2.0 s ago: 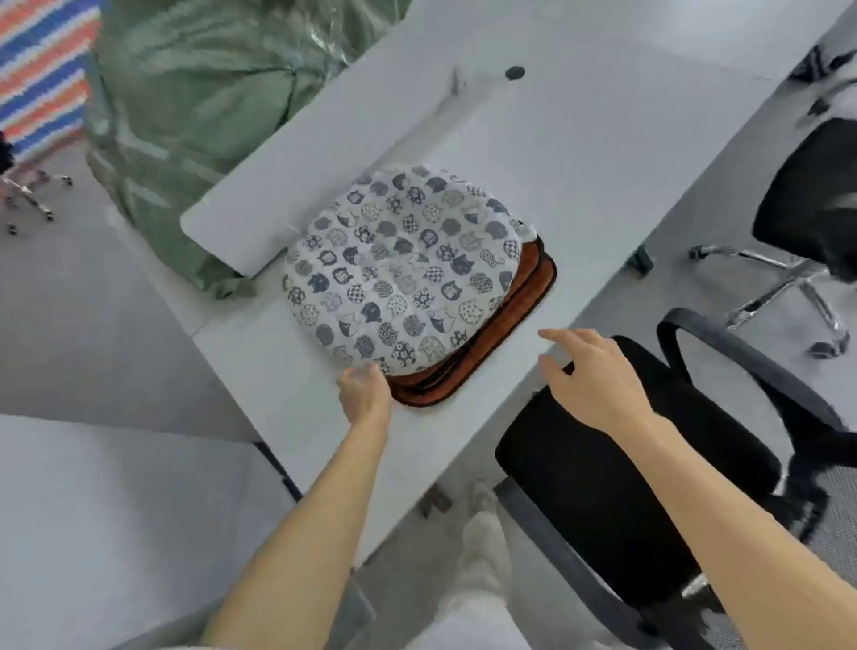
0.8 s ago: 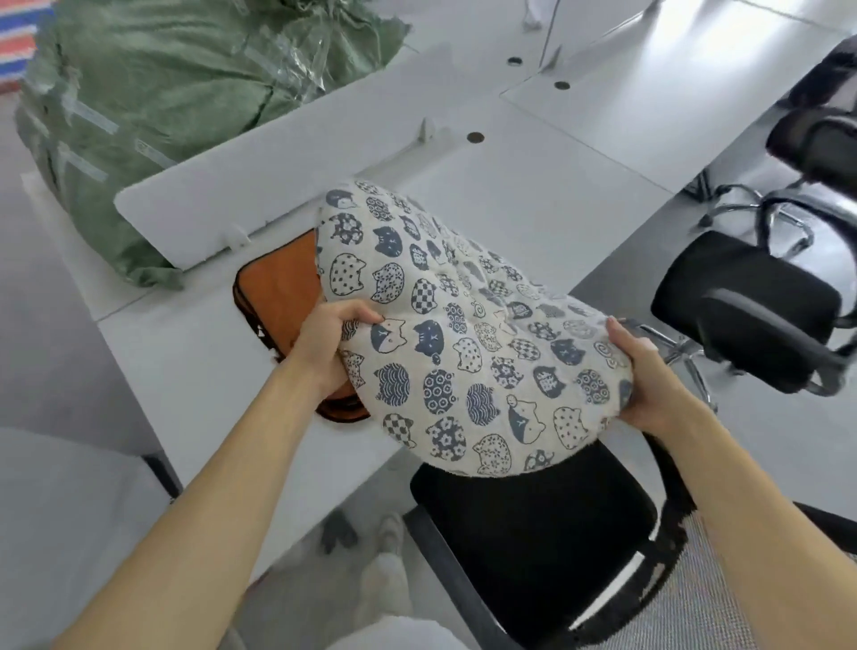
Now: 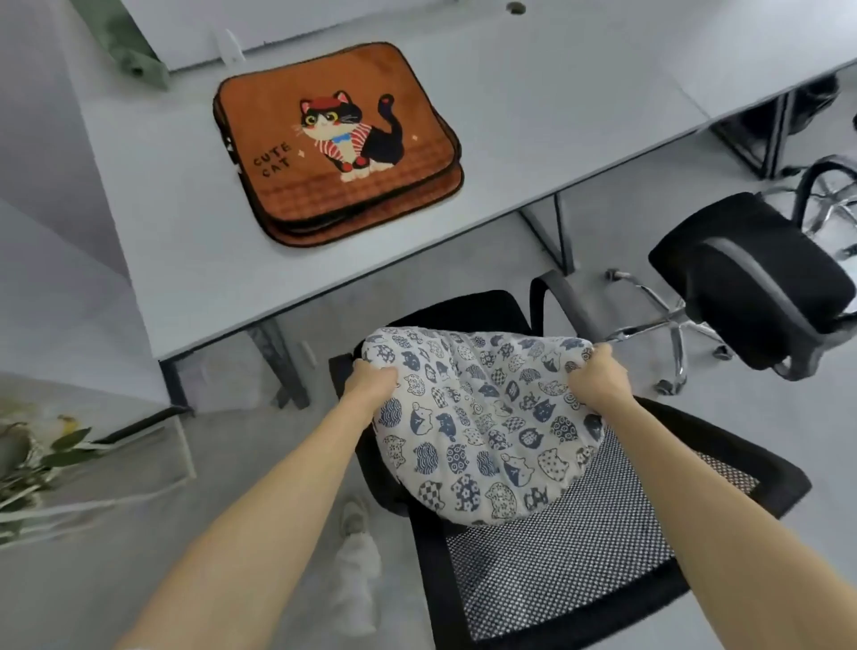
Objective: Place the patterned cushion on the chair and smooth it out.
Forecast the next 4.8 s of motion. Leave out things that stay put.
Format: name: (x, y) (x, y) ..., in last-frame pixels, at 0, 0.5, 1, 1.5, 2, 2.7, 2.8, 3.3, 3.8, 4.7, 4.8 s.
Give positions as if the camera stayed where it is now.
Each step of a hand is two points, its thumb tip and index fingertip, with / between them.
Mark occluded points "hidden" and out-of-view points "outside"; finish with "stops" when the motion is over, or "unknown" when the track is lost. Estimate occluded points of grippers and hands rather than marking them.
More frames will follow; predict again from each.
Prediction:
round white cushion with blue pattern: (482, 409) (474, 378) (469, 389) (468, 392) (465, 397) (466, 390) (465, 389) (467, 387) (469, 386) (468, 394) (467, 394)
left hand: (393, 370)/(375, 368) (407, 400)/(389, 409) (398, 417)/(373, 400) (432, 385)/(415, 359) (429, 384)/(414, 358) (494, 460)/(503, 421) (492, 459)/(502, 420) (444, 388)/(425, 355) (435, 387)/(397, 369) (411, 410)/(381, 414) (413, 409)/(381, 415)
right hand: (577, 371)/(593, 357) (552, 356)/(559, 336) (543, 385)/(561, 368) (509, 353)/(519, 329) (511, 359)/(522, 334) (441, 321)/(442, 298) (440, 319)/(440, 298) (486, 388)/(494, 355) (506, 373)/(518, 346) (524, 398)/(552, 406) (523, 399)/(550, 405)

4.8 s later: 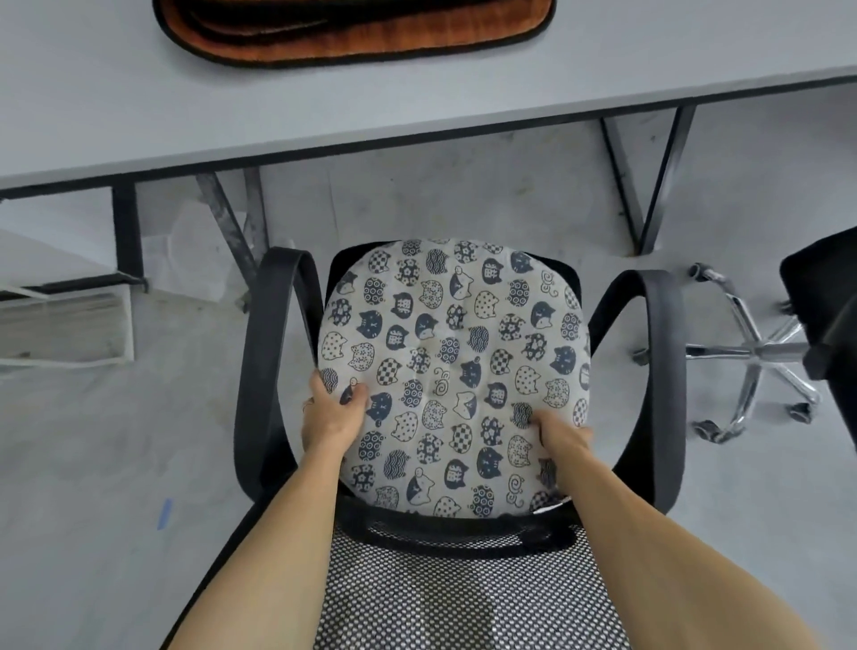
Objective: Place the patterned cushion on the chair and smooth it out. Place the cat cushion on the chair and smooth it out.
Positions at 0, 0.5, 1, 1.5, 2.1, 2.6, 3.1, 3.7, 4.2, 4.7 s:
round white cushion with blue pattern: (453, 378) (450, 379) (451, 381) (448, 379) (456, 355) stops
orange square cat cushion: outside outside outside outside outside outside outside outside (785, 425) outside
left hand: (364, 381)/(323, 373) (360, 408)/(313, 398) (360, 415)/(333, 425) (367, 419)/(312, 394) (312, 174)/(318, 105) outside outside outside unknown
right hand: (524, 415)/(560, 432) (531, 393)/(565, 399) (532, 386)/(575, 371) (539, 399)/(584, 360) (638, 266)/(577, 154) outside outside outside unknown

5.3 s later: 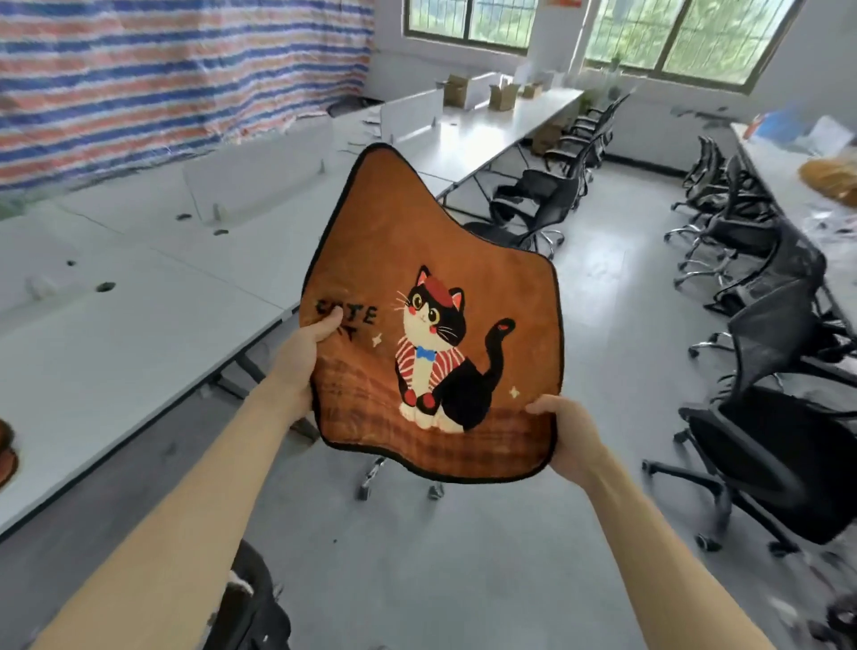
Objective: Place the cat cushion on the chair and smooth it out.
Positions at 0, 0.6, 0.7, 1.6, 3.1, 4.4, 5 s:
orange square cat cushion: (431, 342) (457, 285) (447, 290) (430, 357) (417, 402) stops
left hand: (350, 304)/(358, 308) (411, 246)/(402, 249) (409, 256)/(406, 262) (398, 340)/(398, 348) (405, 385)/(382, 382) (382, 360)/(358, 356) (376, 361)/(352, 361)
right hand: (516, 404)/(509, 391) (543, 254)/(538, 245) (533, 247)/(526, 242) (453, 268)/(452, 268) (428, 353)/(424, 341) (384, 352)/(379, 336) (383, 339)/(388, 323)

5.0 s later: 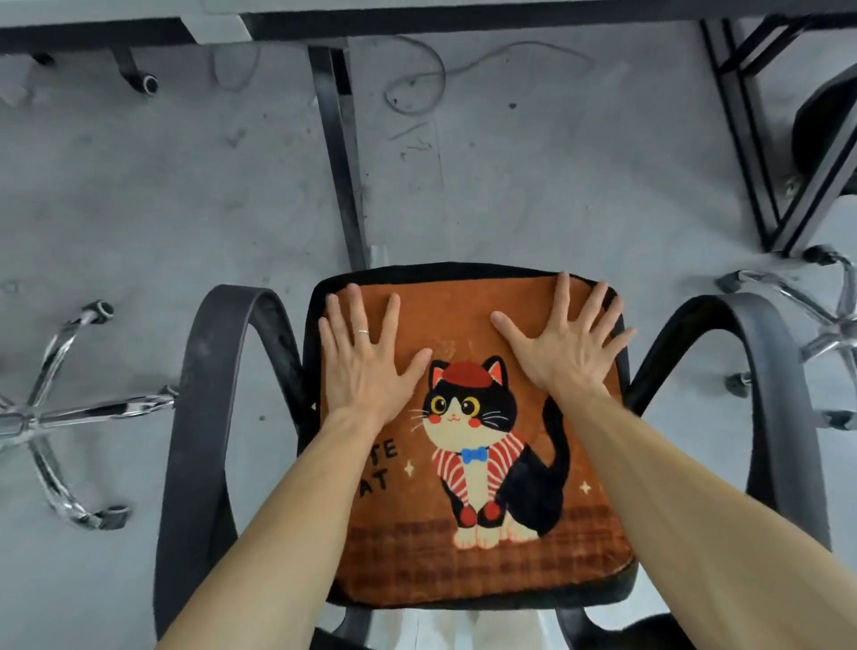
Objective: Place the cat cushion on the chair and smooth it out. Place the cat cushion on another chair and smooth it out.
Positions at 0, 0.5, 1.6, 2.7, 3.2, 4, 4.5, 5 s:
orange square cat cushion: (474, 432) (471, 429) (469, 431) (470, 435) (471, 433) (213, 215) stops
left hand: (428, 347)/(388, 292) (418, 609)/(424, 466) (324, 513)/(308, 498) (319, 506)/(298, 495) (338, 516)/(298, 483) unknown
right hand: (501, 311)/(568, 275) (503, 478)/(587, 475) (640, 503)/(651, 492) (643, 500)/(646, 492) (625, 523)/(642, 498) unknown

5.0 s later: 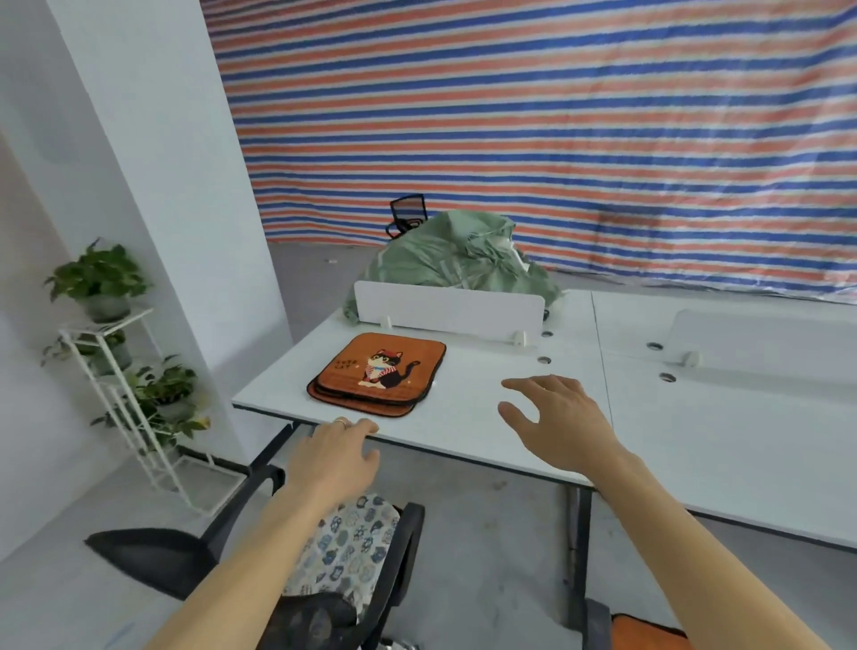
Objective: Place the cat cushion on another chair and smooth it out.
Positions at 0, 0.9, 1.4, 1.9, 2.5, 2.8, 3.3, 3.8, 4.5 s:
orange square cat cushion: (382, 369) (382, 369) (382, 369) (383, 360) (456, 411) (485, 447) (495, 460) (543, 449) outside
left hand: (376, 442)/(375, 420) (418, 409)/(417, 399) (414, 399)/(409, 394) (408, 363)/(403, 367) (500, 407)/(502, 414) (464, 422)/(455, 420) (443, 421)/(429, 426) (497, 409)/(501, 415) (831, 565)/(837, 563)
right hand: (505, 402)/(505, 379) (485, 430)/(492, 430) (481, 415)/(496, 403) (481, 416)/(498, 405) (512, 403)/(515, 413) (551, 455)/(551, 457) (542, 451)/(561, 465) (587, 464)/(586, 453) outside

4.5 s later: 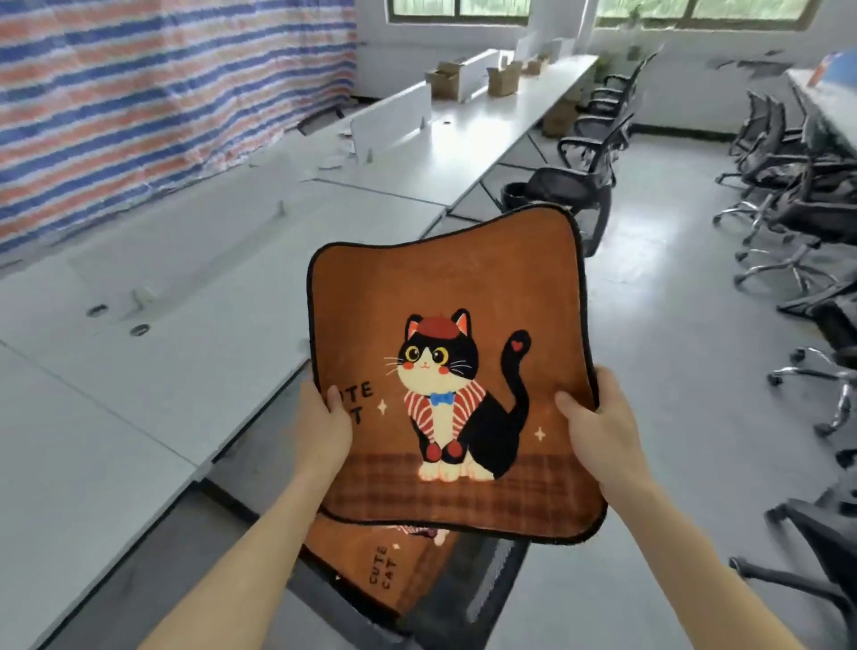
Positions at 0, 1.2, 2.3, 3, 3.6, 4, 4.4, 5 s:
orange square cat cushion: (453, 382) (635, 265) (566, 237) (535, 263) (533, 282) (520, 253) (509, 271) (500, 283)
left hand: (332, 384)/(334, 376) (558, 248)/(560, 267) (528, 238)/(524, 256) (515, 244)/(517, 249) (512, 258)/(509, 266) (498, 238)/(493, 247) (509, 279)/(502, 283) (512, 298)/(503, 306)
right hand: (565, 386)/(565, 371) (727, 230)/(723, 234) (594, 185)/(592, 185) (543, 232)/(548, 238) (551, 260)/(553, 261) (534, 216)/(536, 219) (542, 244)/(540, 247) (532, 251)/(530, 254)

